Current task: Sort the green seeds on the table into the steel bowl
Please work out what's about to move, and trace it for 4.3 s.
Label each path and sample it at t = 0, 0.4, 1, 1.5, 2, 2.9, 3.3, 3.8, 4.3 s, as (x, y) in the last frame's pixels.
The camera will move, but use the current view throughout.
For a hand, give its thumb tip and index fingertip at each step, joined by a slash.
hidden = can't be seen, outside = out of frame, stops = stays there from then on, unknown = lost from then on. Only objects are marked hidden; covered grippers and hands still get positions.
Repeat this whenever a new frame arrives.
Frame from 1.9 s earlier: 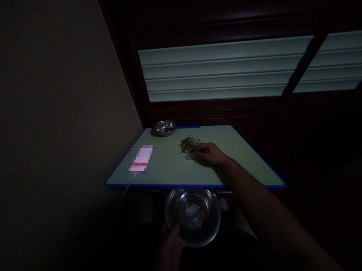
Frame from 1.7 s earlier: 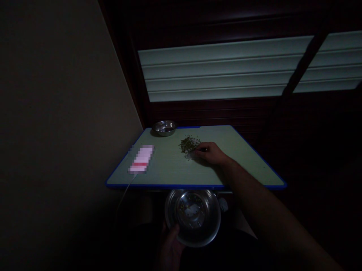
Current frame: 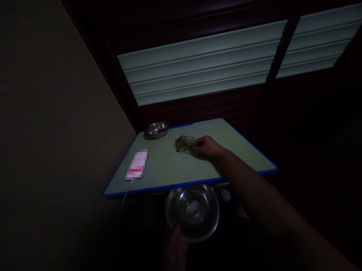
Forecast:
clear plastic scraper: (191, 149) (188, 153) (185, 158) (185, 163) (186, 166) (188, 168) (194, 170) (191, 174) (190, 175)
left hand: (175, 221)/(169, 207) (175, 220)/(169, 206) (175, 221)/(170, 206) (175, 221)/(169, 206) (177, 219)/(169, 205) (179, 216)/(173, 201) stops
right hand: (192, 148)/(194, 151) (191, 152)/(189, 152) (188, 158)/(184, 156) (187, 163)/(182, 158) (188, 166)/(180, 161) (190, 166)/(186, 163) (199, 170)/(198, 164) (195, 174)/(194, 168) (195, 175)/(194, 168)

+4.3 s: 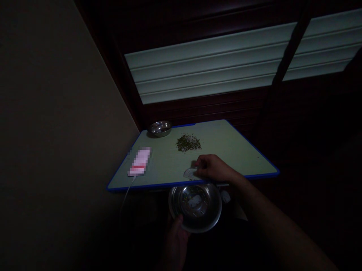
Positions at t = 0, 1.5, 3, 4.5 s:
clear plastic scraper: (192, 174) (192, 175) (191, 152) (192, 149)
right hand: (196, 174)/(195, 168) (197, 175)/(195, 170) (193, 150)/(194, 152) (195, 147)/(194, 148)

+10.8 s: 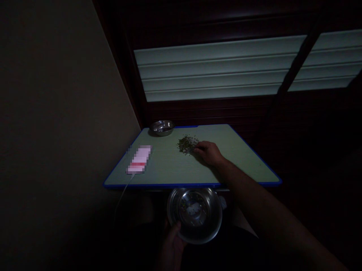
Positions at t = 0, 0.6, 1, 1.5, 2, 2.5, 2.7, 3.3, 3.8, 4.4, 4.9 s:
clear plastic scraper: (192, 151) (192, 152) (194, 152) (193, 153) (190, 155) (188, 160) (188, 162) (191, 170) (193, 177) stops
right hand: (195, 150)/(194, 151) (196, 150)/(195, 151) (197, 150)/(196, 150) (197, 151)/(196, 152) (195, 153)/(195, 154) (191, 157)/(191, 158) (191, 159)/(189, 159) (190, 169)/(189, 164) (191, 177)/(190, 171) stops

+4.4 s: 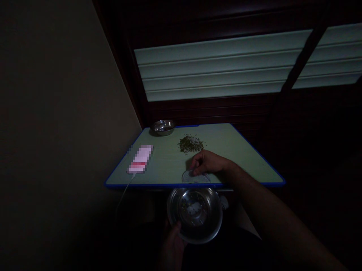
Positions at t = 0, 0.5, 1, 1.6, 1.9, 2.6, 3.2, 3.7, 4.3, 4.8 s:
clear plastic scraper: (194, 178) (194, 178) (191, 158) (192, 155) (192, 154) (193, 151) (192, 153) (190, 152) stops
right hand: (192, 178)/(191, 172) (193, 178)/(192, 172) (193, 157)/(194, 156) (195, 156)/(196, 157) (194, 154)/(195, 155) (196, 151)/(196, 152) (195, 152)/(194, 152) (194, 153)/(193, 153) (193, 153)/(192, 153) (192, 152)/(191, 152)

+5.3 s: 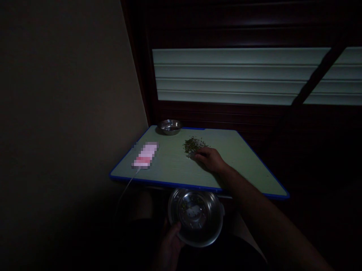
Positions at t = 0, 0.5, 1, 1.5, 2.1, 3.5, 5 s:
clear plastic scraper: (192, 156) (192, 157) (191, 159) (191, 158) (191, 160) (193, 171) (195, 178)
right hand: (195, 156)/(194, 157) (195, 158)/(193, 158) (194, 160)/(193, 160) (200, 157)/(194, 151) (196, 159)/(193, 153) (194, 170)/(193, 165) (196, 176)/(195, 171)

